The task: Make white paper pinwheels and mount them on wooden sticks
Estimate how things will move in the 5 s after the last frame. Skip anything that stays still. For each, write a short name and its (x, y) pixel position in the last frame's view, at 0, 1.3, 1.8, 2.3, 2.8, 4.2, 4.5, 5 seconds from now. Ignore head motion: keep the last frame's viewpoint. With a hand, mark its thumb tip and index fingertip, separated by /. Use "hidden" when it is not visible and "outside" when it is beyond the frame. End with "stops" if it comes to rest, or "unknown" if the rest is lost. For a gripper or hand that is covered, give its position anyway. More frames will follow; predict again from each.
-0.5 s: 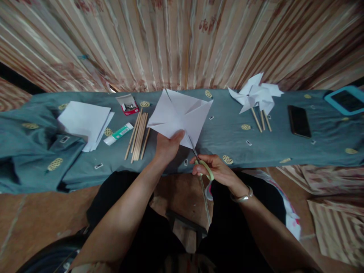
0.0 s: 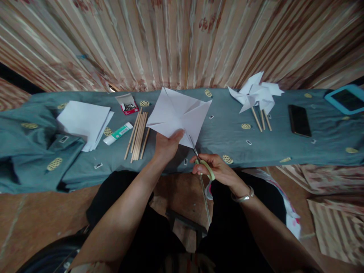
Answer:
white paper square with diagonal cuts: (180, 117) (177, 116) (179, 119) (180, 119) (180, 120) (183, 124) stops
left hand: (183, 130)/(176, 121) (183, 129)/(174, 120) (184, 132)/(176, 123) (184, 132)/(177, 124) (186, 133)/(179, 124) (188, 137)/(184, 132) stops

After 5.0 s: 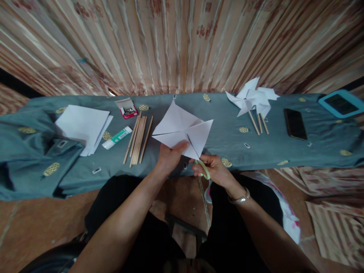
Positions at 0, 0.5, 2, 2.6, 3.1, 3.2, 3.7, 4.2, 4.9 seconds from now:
white paper square with diagonal cuts: (183, 130) (183, 131) (182, 135) (186, 141) stops
green-handled scissors: (198, 159) (199, 160) (223, 142) (229, 134) stops
green and white glue stick: (118, 137) (118, 137) (118, 137) (118, 137) (118, 137) (118, 137) (118, 137) (120, 138) (172, 152)
white glue stick cap: (106, 145) (106, 145) (106, 145) (106, 145) (106, 145) (106, 145) (106, 145) (109, 146) (157, 160)
left hand: (189, 143)/(184, 138) (189, 143)/(185, 138) (186, 144)/(181, 135) (184, 156)/(187, 145) (186, 161)/(187, 148) (186, 161)/(187, 147) (180, 155)/(181, 140) (115, 148)/(111, 138) (167, 161)/(169, 152)
right hand: (190, 172)/(191, 166) (190, 171)/(192, 167) (217, 148)/(227, 137) (208, 135)/(213, 125) (201, 136)/(206, 123) (205, 135)/(210, 123) (210, 132)/(212, 121) (197, 134)/(198, 124) (169, 154)/(168, 148)

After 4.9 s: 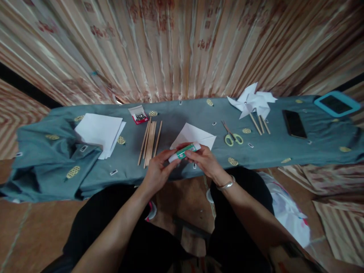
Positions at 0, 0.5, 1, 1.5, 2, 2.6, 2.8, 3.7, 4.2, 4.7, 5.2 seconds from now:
green and white glue stick: (185, 152) (214, 137) (207, 137) (190, 136) (214, 131) (206, 136) (205, 136) (203, 135) (201, 136) (200, 138) (202, 139)
white glue stick cap: (172, 159) (166, 135) stops
left hand: (181, 159)/(181, 152) (168, 137)/(168, 132) (171, 134)/(169, 124) (188, 140)/(189, 135) (197, 166)/(201, 153) (198, 167)/(201, 154) stops
right hand: (184, 152)/(181, 148) (216, 127)/(210, 134) (209, 131)/(207, 134) (191, 137)/(191, 132) (207, 131)/(209, 131) (196, 139)/(200, 137) (195, 140)/(199, 137) (193, 139)/(197, 138) (191, 141)/(194, 138) (191, 143)/(193, 140) (193, 144)/(195, 141)

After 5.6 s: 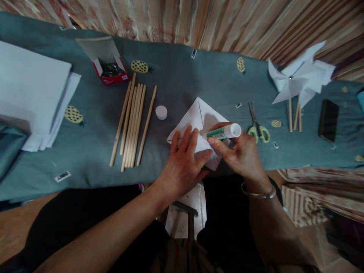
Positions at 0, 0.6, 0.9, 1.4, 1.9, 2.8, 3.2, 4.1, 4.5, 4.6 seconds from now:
white paper square with diagonal cuts: (200, 130) (200, 131) (200, 131) (199, 130) (198, 130) (200, 132) (209, 141) stops
green and white glue stick: (224, 133) (225, 129) (225, 128) (223, 126) (221, 125) (257, 120) (247, 122) (218, 129) (214, 135) (208, 137)
white glue stick cap: (162, 112) (162, 112) (162, 112) (162, 112) (162, 112) (162, 112) (170, 116) (197, 126) (199, 135) (194, 138)
left hand: (206, 170)/(211, 150) (206, 170)/(211, 150) (205, 170)/(210, 151) (205, 170)/(211, 151) (206, 169)/(211, 151) (205, 171)/(212, 151) (176, 128)/(177, 100) (204, 136)/(196, 120) (205, 143)/(199, 126) (203, 148)/(198, 130)
right hand: (208, 139)/(211, 132) (209, 136)/(212, 129) (209, 135)/(212, 128) (207, 132)/(211, 127) (205, 132)/(207, 129) (259, 117)/(244, 120) (260, 114)/(249, 119) (232, 137)/(229, 127) (226, 143)/(222, 131) (220, 148)/(217, 134)

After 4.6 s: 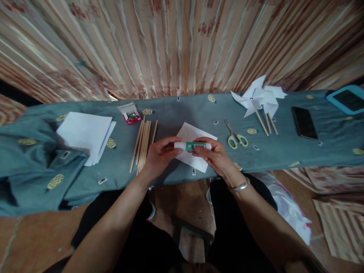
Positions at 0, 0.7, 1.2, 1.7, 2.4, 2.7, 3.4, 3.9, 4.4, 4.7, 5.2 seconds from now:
green and white glue stick: (193, 146) (134, 139) (130, 135) (124, 141) stops
white glue stick cap: (178, 146) (116, 149) (115, 149) stops
left hand: (185, 151)/(182, 142) (132, 146)/(128, 140) (137, 147)/(133, 138) (192, 167)/(194, 160) (191, 160)/(192, 156) stops
right hand: (194, 149)/(195, 143) (191, 151)/(190, 142) (211, 151)/(206, 146) (206, 166)/(197, 158) (198, 156)/(198, 156) (196, 153)/(197, 153) (196, 152)/(196, 150) (196, 152)/(194, 151) (197, 152)/(191, 148) stops

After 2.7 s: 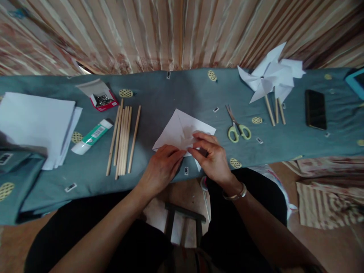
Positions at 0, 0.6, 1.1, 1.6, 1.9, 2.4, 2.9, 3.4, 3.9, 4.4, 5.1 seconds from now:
white paper square with diagonal cuts: (184, 136) (183, 136) (183, 136) (184, 136) (183, 136) (183, 135) (184, 137) (182, 143) (177, 143) (177, 143) (181, 143)
left hand: (183, 158)/(186, 153) (182, 157)/(185, 154) (182, 156)/(185, 154) (182, 157)/(185, 155) (182, 157)/(185, 155) (182, 158)/(184, 156) (182, 158)/(184, 156) (161, 152)/(173, 146) (176, 164)/(179, 160) (184, 170)/(185, 166) (169, 169)/(171, 168)
right hand: (189, 149)/(190, 150) (189, 148)/(189, 145) (189, 149)/(187, 146) (191, 148)/(183, 144) (194, 149)/(182, 141) (191, 148)/(181, 143) (206, 132)/(201, 118) (208, 148)/(205, 137) (190, 155)/(177, 147) (191, 149)/(178, 143) (200, 165)/(193, 158)

